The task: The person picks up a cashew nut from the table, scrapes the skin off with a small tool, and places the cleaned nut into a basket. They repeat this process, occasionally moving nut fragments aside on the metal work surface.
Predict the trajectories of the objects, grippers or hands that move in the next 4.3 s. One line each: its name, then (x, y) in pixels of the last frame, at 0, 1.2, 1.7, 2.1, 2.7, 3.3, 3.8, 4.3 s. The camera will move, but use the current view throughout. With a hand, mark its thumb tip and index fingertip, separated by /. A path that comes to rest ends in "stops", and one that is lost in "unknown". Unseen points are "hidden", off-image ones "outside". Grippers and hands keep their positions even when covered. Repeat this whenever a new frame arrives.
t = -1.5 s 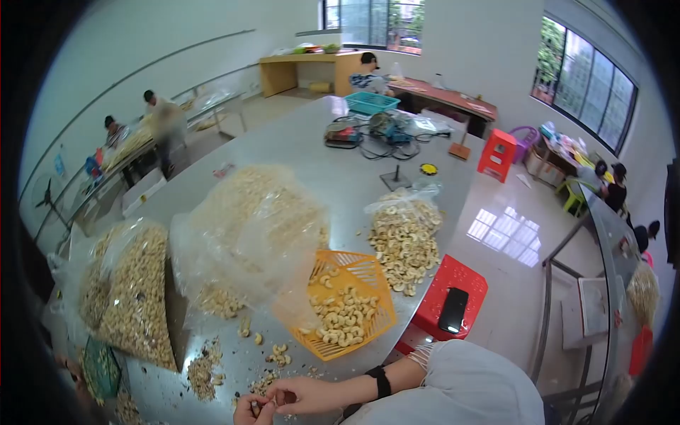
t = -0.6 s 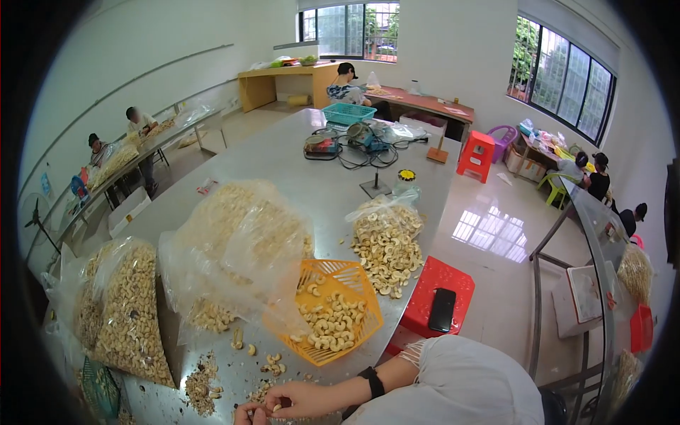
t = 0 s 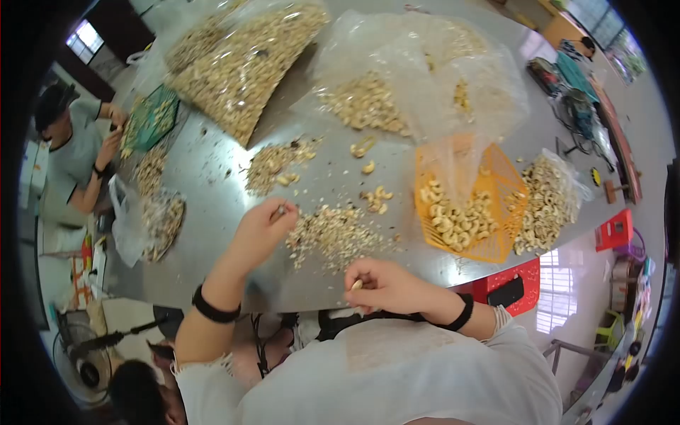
small metal scraping tool: (278, 214) (343, 162) (359, 199) (375, 236) (374, 242) (373, 249) (377, 259) (374, 259)
left hand: (293, 216)/(293, 215) (356, 169)/(347, 164) (353, 182)/(353, 184) (374, 237)/(383, 232) (371, 259)/(380, 228) (367, 261)/(378, 231) (373, 271)/(385, 229) (372, 272)/(381, 230)
right hand: (348, 295)/(352, 290) (537, 204)/(532, 203) (515, 208)/(520, 192) (410, 255)/(410, 230) (395, 265)/(401, 248) (388, 266)/(397, 249) stops

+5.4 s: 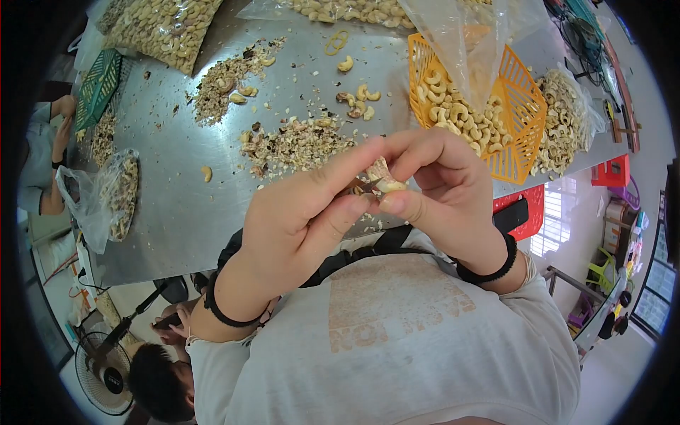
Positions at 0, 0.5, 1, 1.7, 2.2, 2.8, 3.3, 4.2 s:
small metal scraping tool: (359, 185) (349, 181) (360, 188) (368, 199) (361, 188) (368, 198) hidden hidden
large whole cashew nut: (382, 177) (383, 176) (386, 182) (388, 189) (381, 186) (385, 193) (381, 185) (382, 179)
left hand: (356, 206)/(370, 145) (340, 192)/(356, 142) (342, 206)/(348, 172) (357, 214)/(377, 163) (346, 206)/(363, 159) (354, 215)/(376, 159) (353, 206)/(376, 165) (347, 202)/(365, 166)
right hand: (386, 207)/(399, 181) (387, 210)/(398, 181) (377, 221)/(389, 154) (370, 233)/(394, 162) (366, 235)/(394, 160) (366, 237)/(393, 166) (364, 230)/(390, 159) (375, 215)/(387, 158)

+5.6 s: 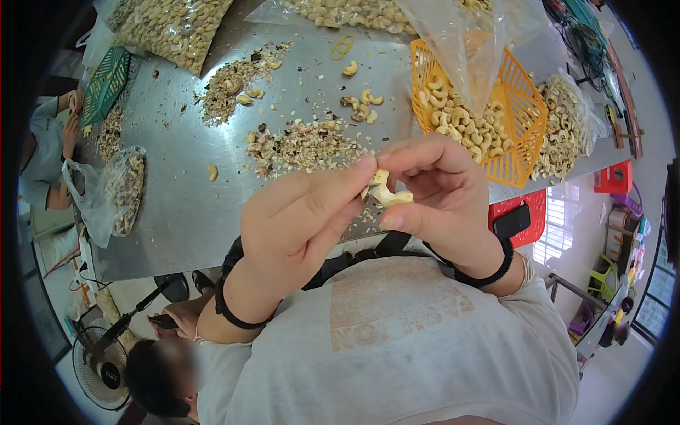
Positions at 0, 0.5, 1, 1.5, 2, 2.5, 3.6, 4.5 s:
small metal scraping tool: (364, 193) (355, 193) (360, 201) (345, 189) (358, 196) (364, 193) (356, 194) (362, 204)
large whole cashew nut: (385, 190) (383, 193) (383, 201) (382, 196) (388, 176) (382, 176) (387, 177) (384, 183)
left hand: (353, 206)/(369, 160) (347, 207)/(361, 168) (353, 215)/(373, 172) (337, 207)/(353, 170) (352, 211)/(370, 166) (359, 211)/(369, 156) (355, 212)/(365, 163) (357, 225)/(372, 168)
right hand: (382, 223)/(389, 166) (383, 231)/(390, 166) (380, 238)/(391, 177) (389, 225)/(385, 171) (405, 174)/(389, 159) (401, 172)/(385, 162) (390, 188)/(391, 162) (396, 198)/(378, 153)

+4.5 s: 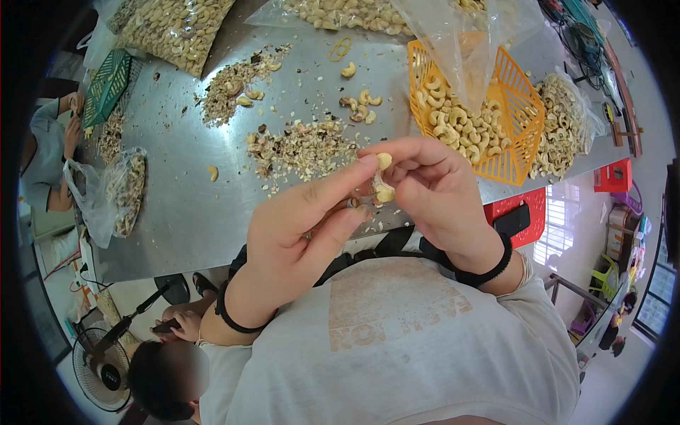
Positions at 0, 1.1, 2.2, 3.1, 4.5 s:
large whole cashew nut: (381, 178) (372, 168) (371, 171) (371, 175) (370, 185)
left hand: (355, 221)/(370, 164) (348, 196)/(357, 156) (352, 197)/(362, 159) (344, 193)/(358, 157) (344, 208)/(368, 172)
right hand: (393, 193)/(375, 150) (384, 187)/(366, 149) (389, 186)/(369, 144) (383, 186)/(368, 154) (366, 217)/(372, 170)

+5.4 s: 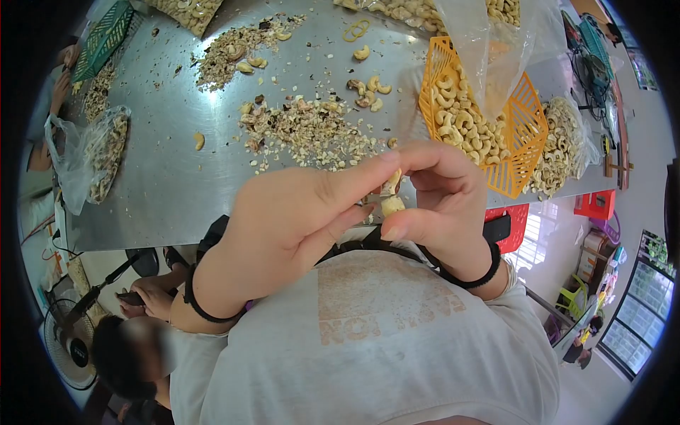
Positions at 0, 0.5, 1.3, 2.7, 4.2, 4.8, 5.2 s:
small metal scraping tool: (372, 198) hidden hidden (421, 184) hidden hidden hidden
large whole cashew nut: (391, 193) (394, 190) (405, 138) (460, 160) (408, 107) (398, 112) (392, 111)
left hand: (353, 215)/(391, 160) (353, 200)/(386, 161) (373, 188)/(409, 147) (409, 205)/(444, 133) (375, 175)/(397, 98) (360, 165)/(382, 95) (351, 161)/(384, 100)
right hand: (376, 235)/(389, 178) (385, 226)/(391, 169) (433, 126)/(396, 132) (480, 196)/(443, 135) (422, 125)/(401, 111) (411, 131)/(394, 120) (389, 133)/(377, 131)

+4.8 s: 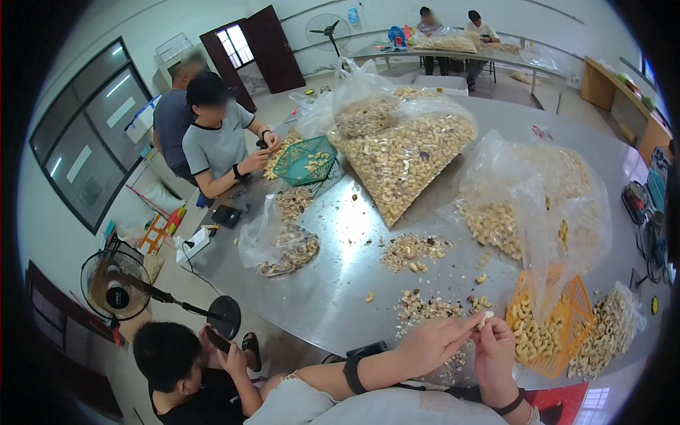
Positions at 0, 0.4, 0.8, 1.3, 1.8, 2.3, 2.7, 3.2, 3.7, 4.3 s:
large whole cashew nut: (486, 318) (483, 317) (478, 323) (468, 328) (457, 341) (456, 352) (456, 355) (454, 356) (455, 354) (460, 349)
left hand: (465, 336)/(481, 311) (462, 334)/(481, 313) (460, 337)/(477, 316) (454, 339)/(470, 316) (441, 353)/(456, 333) (440, 359)/(452, 343) (438, 363)/(451, 342) (439, 363)/(453, 343) (435, 352)/(446, 340) (440, 360)/(453, 342)
right hand: (488, 325)/(483, 321) (480, 326)/(475, 324) (479, 329)/(474, 326) (469, 335)/(464, 330) (457, 347)/(453, 342) (460, 356)/(450, 354) (463, 356)/(449, 357) (460, 359)/(450, 357) (457, 357)/(448, 356) (466, 350)/(460, 343)

